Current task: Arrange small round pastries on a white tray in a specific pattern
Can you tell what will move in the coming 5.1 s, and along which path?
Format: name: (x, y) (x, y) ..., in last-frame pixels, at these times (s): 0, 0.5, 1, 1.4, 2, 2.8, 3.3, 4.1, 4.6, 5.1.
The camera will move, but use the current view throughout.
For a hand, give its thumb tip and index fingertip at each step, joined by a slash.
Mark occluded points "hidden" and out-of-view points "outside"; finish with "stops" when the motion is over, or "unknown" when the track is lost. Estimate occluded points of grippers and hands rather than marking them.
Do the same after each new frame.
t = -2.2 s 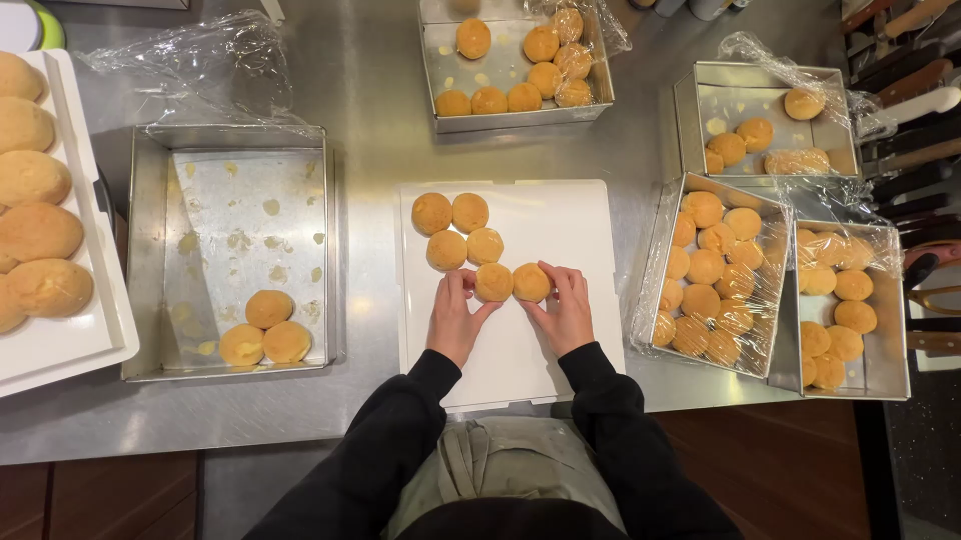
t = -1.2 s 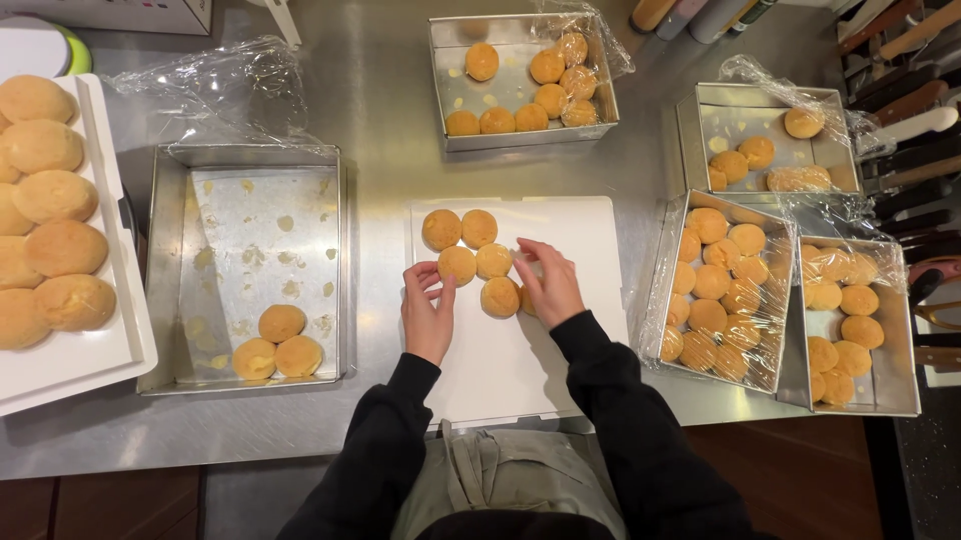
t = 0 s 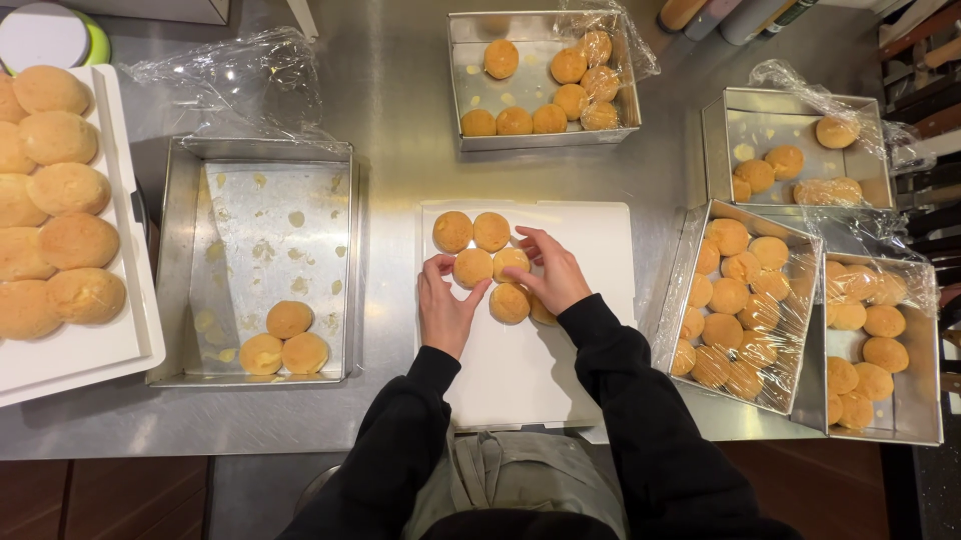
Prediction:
left hand: (489, 283)/(450, 263) (468, 236)/(440, 221) (461, 231)/(434, 220) (479, 226)/(469, 223) (496, 322)/(521, 282) (481, 288)/(474, 291) (500, 314)/(483, 301) (540, 302)/(546, 269) (630, 263)/(638, 237) (568, 230)/(563, 200)
right hand: (503, 272)/(517, 229) (486, 244)/(490, 215) (514, 220)/(515, 198) (512, 231)/(503, 215) (539, 323)/(547, 279) (503, 319)/(516, 287) (537, 326)/(568, 282) (644, 326)/(652, 304) (853, 344)/(841, 329) (761, 218)/(763, 204)

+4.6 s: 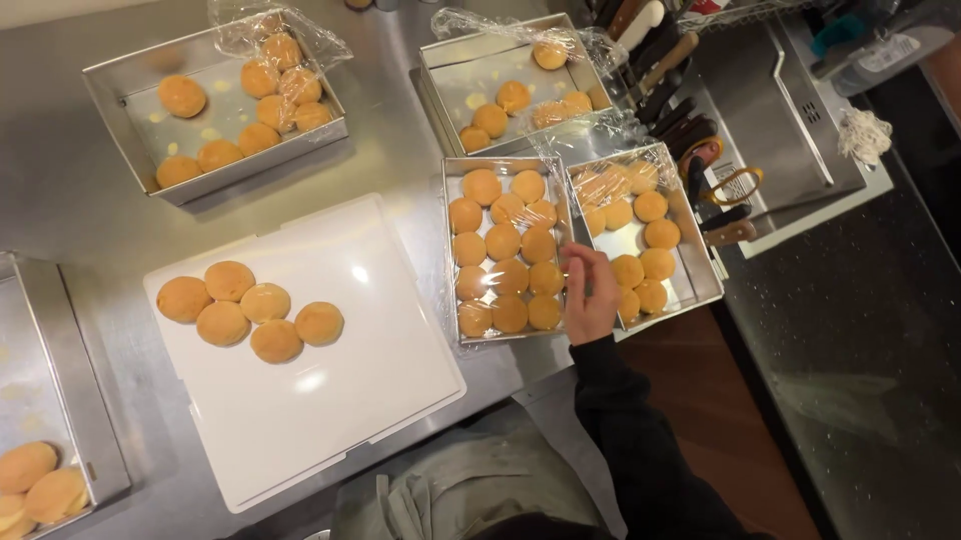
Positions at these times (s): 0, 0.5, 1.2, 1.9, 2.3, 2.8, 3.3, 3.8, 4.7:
round golden pastry: (26, 465) (26, 465) (26, 465) (52, 455) (307, 276) (343, 275) (337, 283) (343, 275) (332, 290)
round golden pastry: (626, 272) (626, 272) (626, 272) (626, 272) (626, 272) (626, 272) (626, 272) (626, 272) (638, 254)
left hand: (331, 271)/(325, 243) (157, 286)/(134, 257) (42, 471)/(3, 469) (80, 446)/(14, 455) (328, 295)/(314, 249) (319, 261)/(328, 248) (303, 262)/(318, 253) (355, 282)/(350, 264) (187, 327)/(161, 308)
right hand: (578, 258)/(567, 248) (471, 172)/(468, 157) (363, 268)/(352, 257) (420, 287)/(413, 278) (378, 265)/(371, 252) (351, 279)/(355, 256) (361, 288)/(354, 268) (510, 298)/(507, 278) (637, 247)/(661, 224)

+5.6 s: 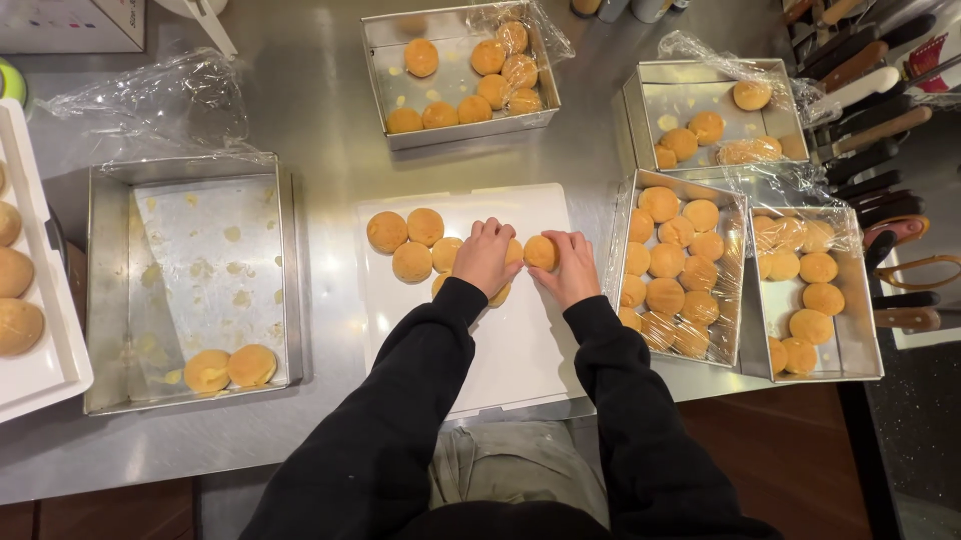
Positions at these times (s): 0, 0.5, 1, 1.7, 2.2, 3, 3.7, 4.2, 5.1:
round pale cream-filled pastry: (209, 370) (209, 370) (209, 370) (229, 368) (205, 348) (517, 217) stops
left hand: (519, 267)/(511, 239) (508, 284)/(501, 237) (218, 396)/(202, 393) (235, 343)/(199, 360) (229, 343)/(184, 342) (532, 197)/(503, 205) (474, 190)/(472, 190) (538, 234)/(535, 222) (481, 250)/(477, 231)
right hand: (530, 275)/(543, 235) (534, 277)/(555, 224) (538, 272)/(552, 230) (553, 263)/(573, 229) (563, 262)/(581, 236) (565, 237)/(558, 213) (603, 211)/(592, 190) (852, 340)/(871, 330) (780, 323)/(837, 316)

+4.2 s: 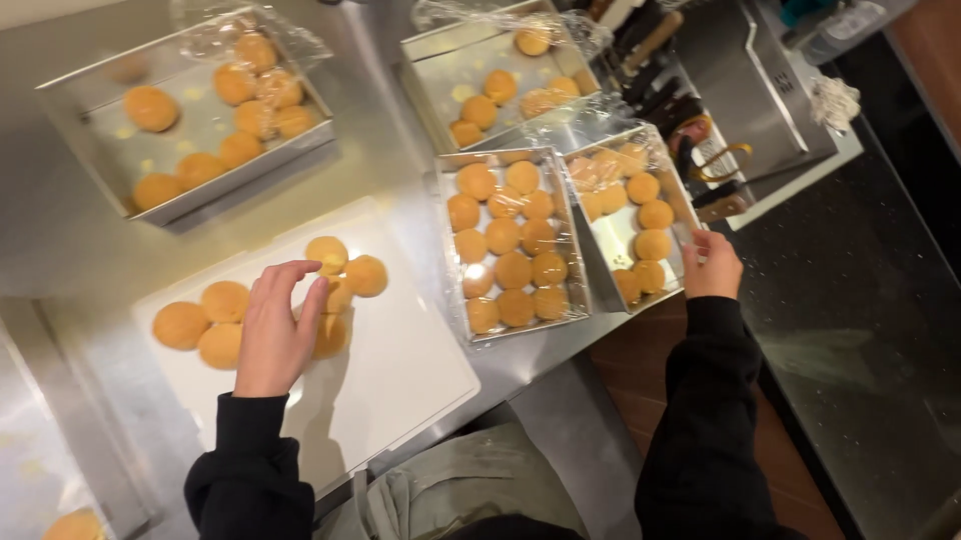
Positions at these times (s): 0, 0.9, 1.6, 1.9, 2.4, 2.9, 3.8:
round golden pastry: (499, 87) (499, 87) (499, 87) (499, 87) (496, 83) (442, 75) (361, 226)
left hand: (322, 280)/(319, 265) (271, 317)/(259, 298) (332, 279)/(323, 261) (276, 337)/(265, 316) (231, 327)/(219, 306) (237, 334)/(224, 314) (349, 252)/(319, 236)
right hand: (686, 245)/(697, 231) (631, 248)/(673, 225) (542, 133)/(544, 119) (500, 67)/(503, 49) (510, 102)/(485, 74) (447, 102)/(447, 60) (387, 241)/(345, 213)

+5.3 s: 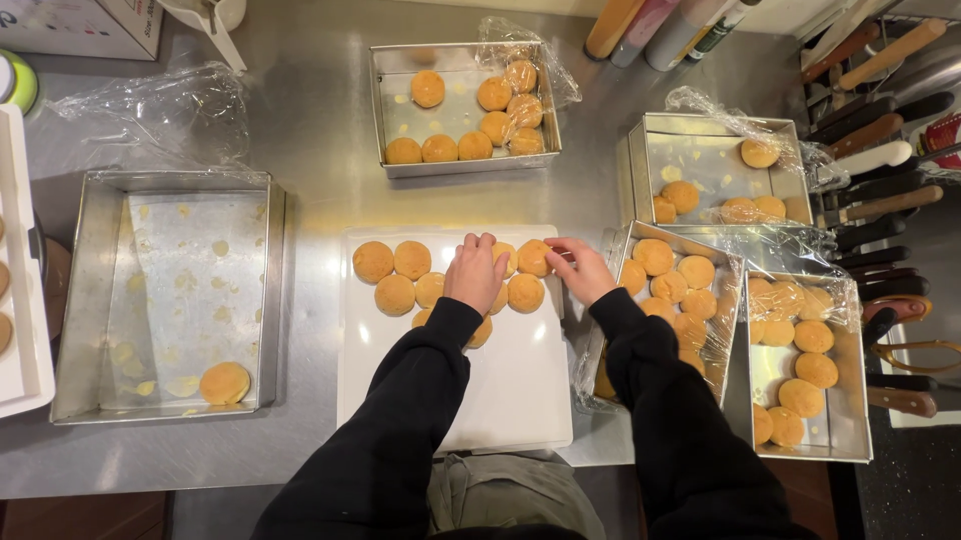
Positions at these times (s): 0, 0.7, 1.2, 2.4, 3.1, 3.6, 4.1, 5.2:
round golden cream-filled pastry: (224, 384) (224, 384) (224, 384) (251, 369) (370, 341) (417, 362) (427, 361) (414, 366)
left hand: (506, 256)/(491, 245) (343, 318)/(345, 304) (365, 300)/(351, 284) (273, 382)/(222, 344) (391, 351)/(362, 335) (422, 351)/(403, 358) (427, 390)/(412, 343) (417, 380)/(400, 348)
right hand: (548, 251)/(544, 241) (544, 295)/(551, 285) (560, 258)/(566, 246) (541, 341)/(531, 328) (487, 360)/(477, 349) (459, 363)/(447, 352) (455, 368)/(452, 354) (465, 359)/(457, 356)

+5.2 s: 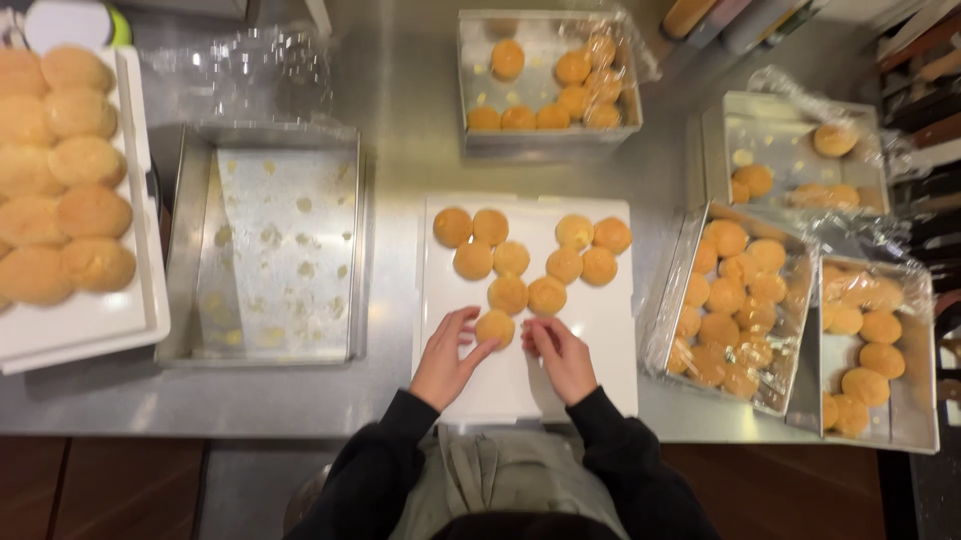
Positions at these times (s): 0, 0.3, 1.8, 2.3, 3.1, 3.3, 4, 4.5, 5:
round golden cream-filled pastry: (494, 328) (505, 298) stops
round golden pastry: (572, 67) (572, 67) (578, 61) (476, 332) (477, 329) (477, 327) (477, 321) (473, 318) (510, 334)
white square tray: (526, 305) (526, 305) (539, 268) stops
left hand: (498, 341)/(478, 312) (516, 275)/(497, 240) (438, 293)/(440, 266) (446, 349)/(457, 321) (475, 343)/(468, 315) (488, 352)/(470, 310) (487, 341)/(477, 294) (493, 350)/(469, 289) (522, 354)/(509, 309)
right hand: (537, 327)/(527, 324) (607, 231)/(583, 233) (559, 82)/(578, 45) (466, 351)/(476, 310) (507, 337)/(511, 328) (520, 332)/(517, 324) (523, 317)/(531, 295) (531, 315)/(535, 293) (542, 335)/(531, 322)

